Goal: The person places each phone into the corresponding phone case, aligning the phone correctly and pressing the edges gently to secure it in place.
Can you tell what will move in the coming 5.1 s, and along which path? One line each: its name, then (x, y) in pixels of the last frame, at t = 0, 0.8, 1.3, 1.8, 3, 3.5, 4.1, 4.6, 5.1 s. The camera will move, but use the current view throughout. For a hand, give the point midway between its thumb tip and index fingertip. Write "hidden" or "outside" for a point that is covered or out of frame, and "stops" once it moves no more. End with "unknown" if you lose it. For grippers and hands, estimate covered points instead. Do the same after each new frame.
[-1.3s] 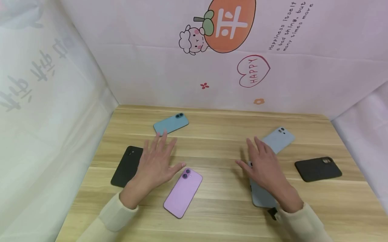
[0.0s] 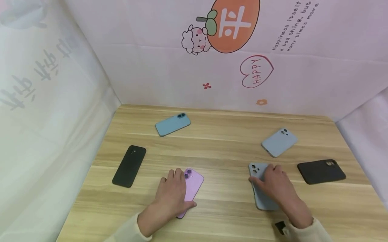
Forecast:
pink smartphone: (187, 192) (188, 190) (187, 189) (186, 170) (199, 175) (197, 177) (205, 197) stops
light blue phone case: (264, 187) (262, 188) (260, 188) (250, 181) (221, 163) (211, 164) (205, 167) stops
left hand: (192, 190) (190, 190) (193, 188) (190, 158) (204, 157) (199, 150) (201, 150) (206, 155) (207, 156)
right hand: (265, 174) (261, 176) (259, 174) (249, 171) (225, 150) (216, 150) (209, 152) (209, 151) (213, 146)

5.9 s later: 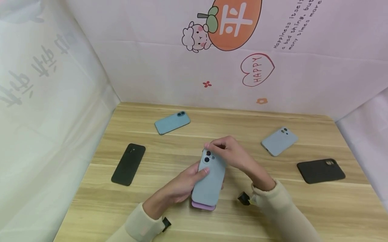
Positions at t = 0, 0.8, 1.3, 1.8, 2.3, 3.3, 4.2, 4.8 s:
light blue phone case: (209, 177) (211, 181) (210, 183) (206, 177) (206, 177) (206, 179) (209, 175) (204, 166)
left hand: (215, 164) (217, 166) (217, 167) (212, 162) (211, 162) (212, 164) (209, 166) (203, 158)
right hand: (211, 151) (208, 154) (207, 155) (212, 152) (216, 153) (218, 156) (220, 152) (216, 159)

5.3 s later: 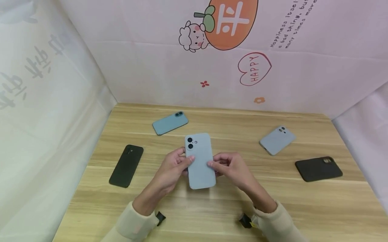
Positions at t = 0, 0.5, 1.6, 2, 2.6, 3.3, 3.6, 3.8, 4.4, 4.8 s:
light blue phone case: (200, 161) (202, 166) (203, 169) (203, 165) (203, 166) (205, 167) (204, 165) (204, 164) (201, 156) (199, 154)
left hand: (199, 154) (201, 156) (197, 156) (194, 152) (195, 152) (196, 153) (195, 151) (195, 150) (190, 145) (187, 143)
right hand: (212, 165) (215, 170) (220, 169) (224, 165) (225, 166) (227, 166) (226, 163) (227, 161) (223, 161) (219, 164)

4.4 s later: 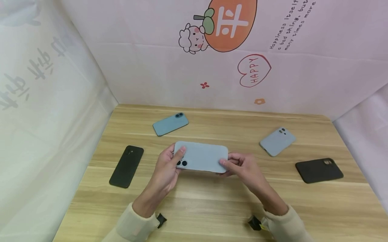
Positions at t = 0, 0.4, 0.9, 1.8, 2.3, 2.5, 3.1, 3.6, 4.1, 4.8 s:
light blue phone case: (201, 157) (199, 155) (198, 154) (199, 155) (200, 157) (202, 159) (206, 172) (206, 164) (207, 163) (208, 180)
left hand: (190, 145) (187, 144) (186, 144) (187, 144) (188, 145) (191, 147) (201, 157) (200, 154) (202, 158) (207, 173)
right hand: (223, 162) (218, 165) (215, 169) (216, 169) (217, 167) (219, 164) (217, 171) (218, 165) (217, 168) (218, 176)

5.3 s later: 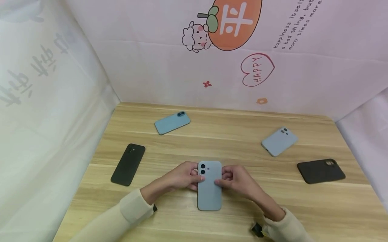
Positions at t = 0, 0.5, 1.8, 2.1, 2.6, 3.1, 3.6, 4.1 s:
left hand: (210, 176) (208, 170) (205, 174) (205, 174) (204, 171) (184, 158) (153, 149) (137, 156)
right hand: (222, 183) (222, 181) (222, 180) (221, 181) (223, 181) (247, 174) (293, 163) (298, 166)

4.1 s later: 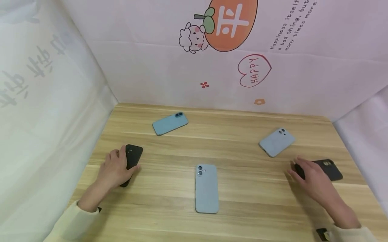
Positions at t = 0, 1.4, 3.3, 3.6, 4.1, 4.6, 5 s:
black smartphone: (129, 165) (128, 164) (129, 163) (129, 160) (138, 157) (152, 159) (161, 158)
black phone case: (321, 170) (318, 176) (319, 179) (318, 178) (319, 173) (300, 160) (276, 150)
left hand: (135, 156) (130, 165) (133, 156) (134, 151) (143, 148) (158, 150) (169, 149)
right hand: (295, 166) (300, 181) (322, 180) (322, 178) (322, 172) (302, 157) (275, 146)

